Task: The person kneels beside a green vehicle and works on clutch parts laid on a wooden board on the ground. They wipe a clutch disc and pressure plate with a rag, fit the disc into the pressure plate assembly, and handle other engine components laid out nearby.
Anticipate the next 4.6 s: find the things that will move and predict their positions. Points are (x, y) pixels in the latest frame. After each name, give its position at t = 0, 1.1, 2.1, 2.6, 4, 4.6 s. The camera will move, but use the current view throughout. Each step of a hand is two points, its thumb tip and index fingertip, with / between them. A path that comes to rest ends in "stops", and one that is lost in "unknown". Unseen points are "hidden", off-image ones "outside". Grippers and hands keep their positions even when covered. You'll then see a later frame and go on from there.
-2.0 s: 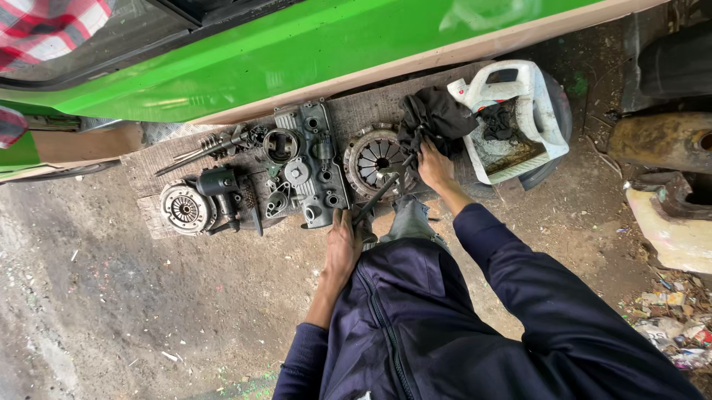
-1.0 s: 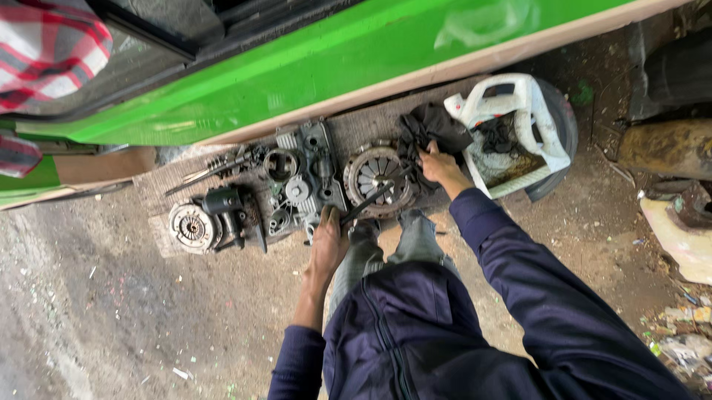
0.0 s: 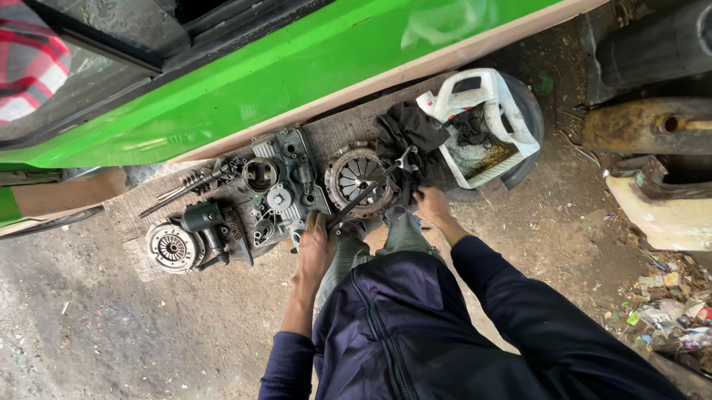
long dark metal wrench: (370, 188) (372, 163) (394, 145) (394, 158) (408, 152) (403, 130)
left hand: (328, 227)/(330, 219) (345, 172)/(346, 164) (378, 161)/(379, 157) (377, 150)/(379, 150) (373, 144)/(394, 123) (380, 148)/(400, 125)
right hand: (409, 187)/(415, 183) (389, 186)/(394, 175) (388, 183)/(393, 179) (384, 198)/(381, 191) (413, 168)/(412, 148) (412, 147)/(414, 120)

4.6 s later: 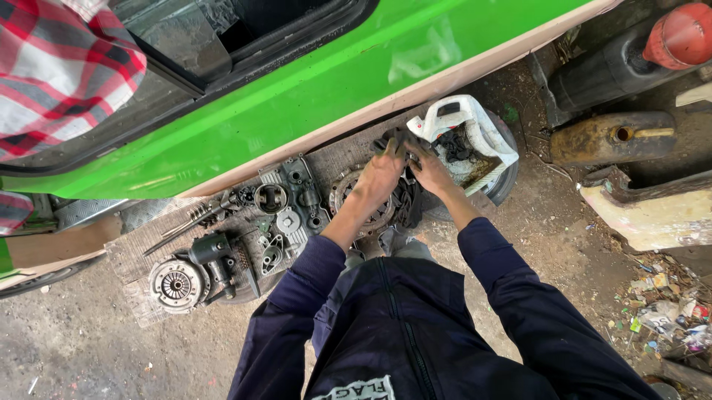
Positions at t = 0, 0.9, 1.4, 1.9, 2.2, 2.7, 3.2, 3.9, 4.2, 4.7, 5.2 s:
long dark metal wrench: (400, 148) (406, 165) (409, 172) (408, 170) (401, 164) (403, 172) (406, 169) (409, 172) (410, 173) (412, 174) hidden
left hand: (383, 163)/(399, 142) (388, 162)/(397, 142) (390, 162)/(405, 142) (392, 165)/(401, 146) (383, 159)/(391, 144) (391, 166)/(402, 149) (387, 166)/(398, 153) (398, 168)/(412, 146) (386, 163)/(400, 143) (393, 168)/(400, 150) (403, 170)/(411, 149)
right hand: (409, 164)/(408, 141) (400, 226)/(397, 220) (405, 195)/(404, 186) (406, 178)/(414, 156) (394, 197)/(392, 196) (414, 201)/(411, 208) (406, 184)/(412, 161) (412, 199)/(409, 187) (421, 178)/(424, 168) (420, 174)/(425, 172) (415, 186)/(415, 191)

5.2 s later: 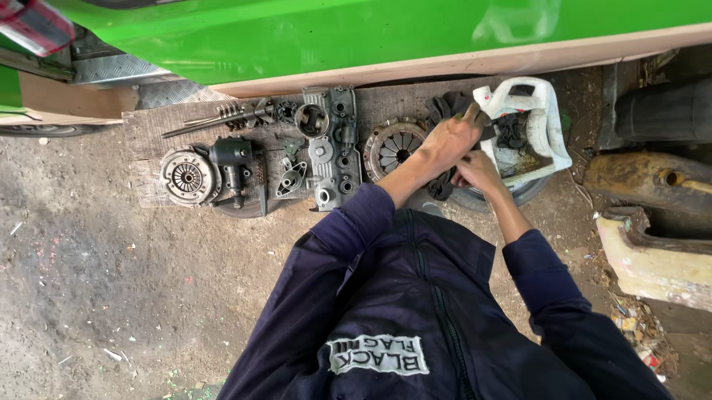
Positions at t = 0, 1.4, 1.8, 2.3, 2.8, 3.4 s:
long dark metal wrench: hidden (460, 140) (452, 139) (445, 136) hidden hidden
left hand: (457, 137)/(475, 117) (444, 132)/(467, 110) (432, 128)/(451, 106) (433, 122)/(444, 111) (442, 137)/(469, 128) (432, 131)/(458, 112)
right hand: (456, 159)/(453, 164) (457, 153)/(471, 120) (456, 162)/(458, 156) (452, 175)/(446, 179) (457, 144)/(454, 120) (460, 147)/(464, 116)

